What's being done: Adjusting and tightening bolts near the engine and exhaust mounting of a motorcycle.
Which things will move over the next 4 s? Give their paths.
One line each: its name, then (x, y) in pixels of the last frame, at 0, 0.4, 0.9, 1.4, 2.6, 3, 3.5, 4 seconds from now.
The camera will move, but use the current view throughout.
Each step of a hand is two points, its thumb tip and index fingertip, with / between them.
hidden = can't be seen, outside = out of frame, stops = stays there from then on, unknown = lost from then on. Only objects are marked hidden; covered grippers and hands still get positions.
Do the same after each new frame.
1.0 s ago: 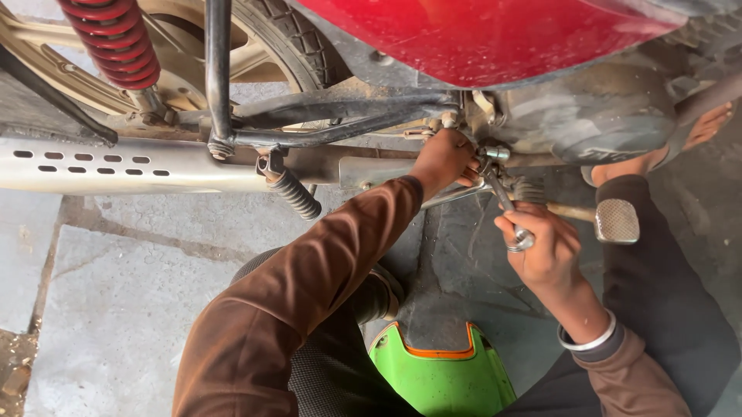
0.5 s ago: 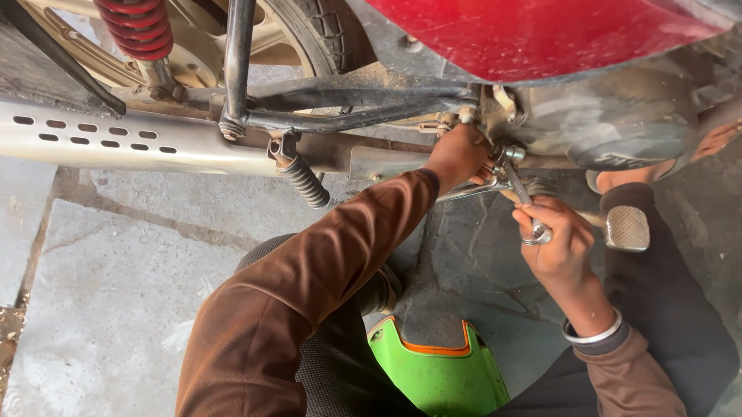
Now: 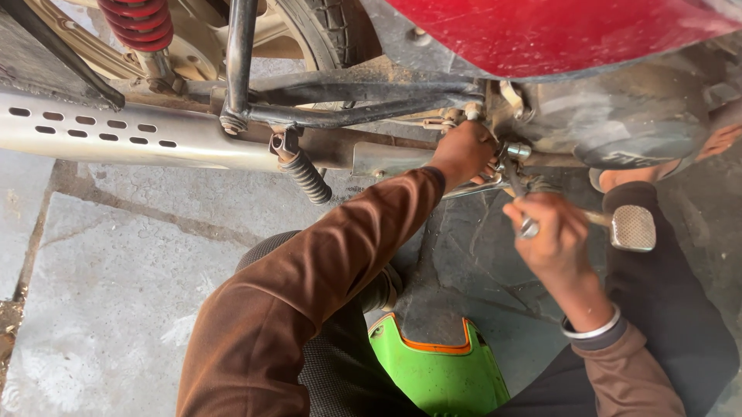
silver combination wrench: (518, 195) (582, 112) (548, 179) (525, 188) (532, 187) (519, 189) (515, 189) (567, 115)
right hand: (505, 205)/(527, 204) (610, 94)/(611, 102) (549, 188)/(581, 186) (511, 203)/(544, 201) (527, 198)/(556, 198) (512, 203)/(541, 208) (504, 202)/(530, 206) (598, 100)/(605, 104)

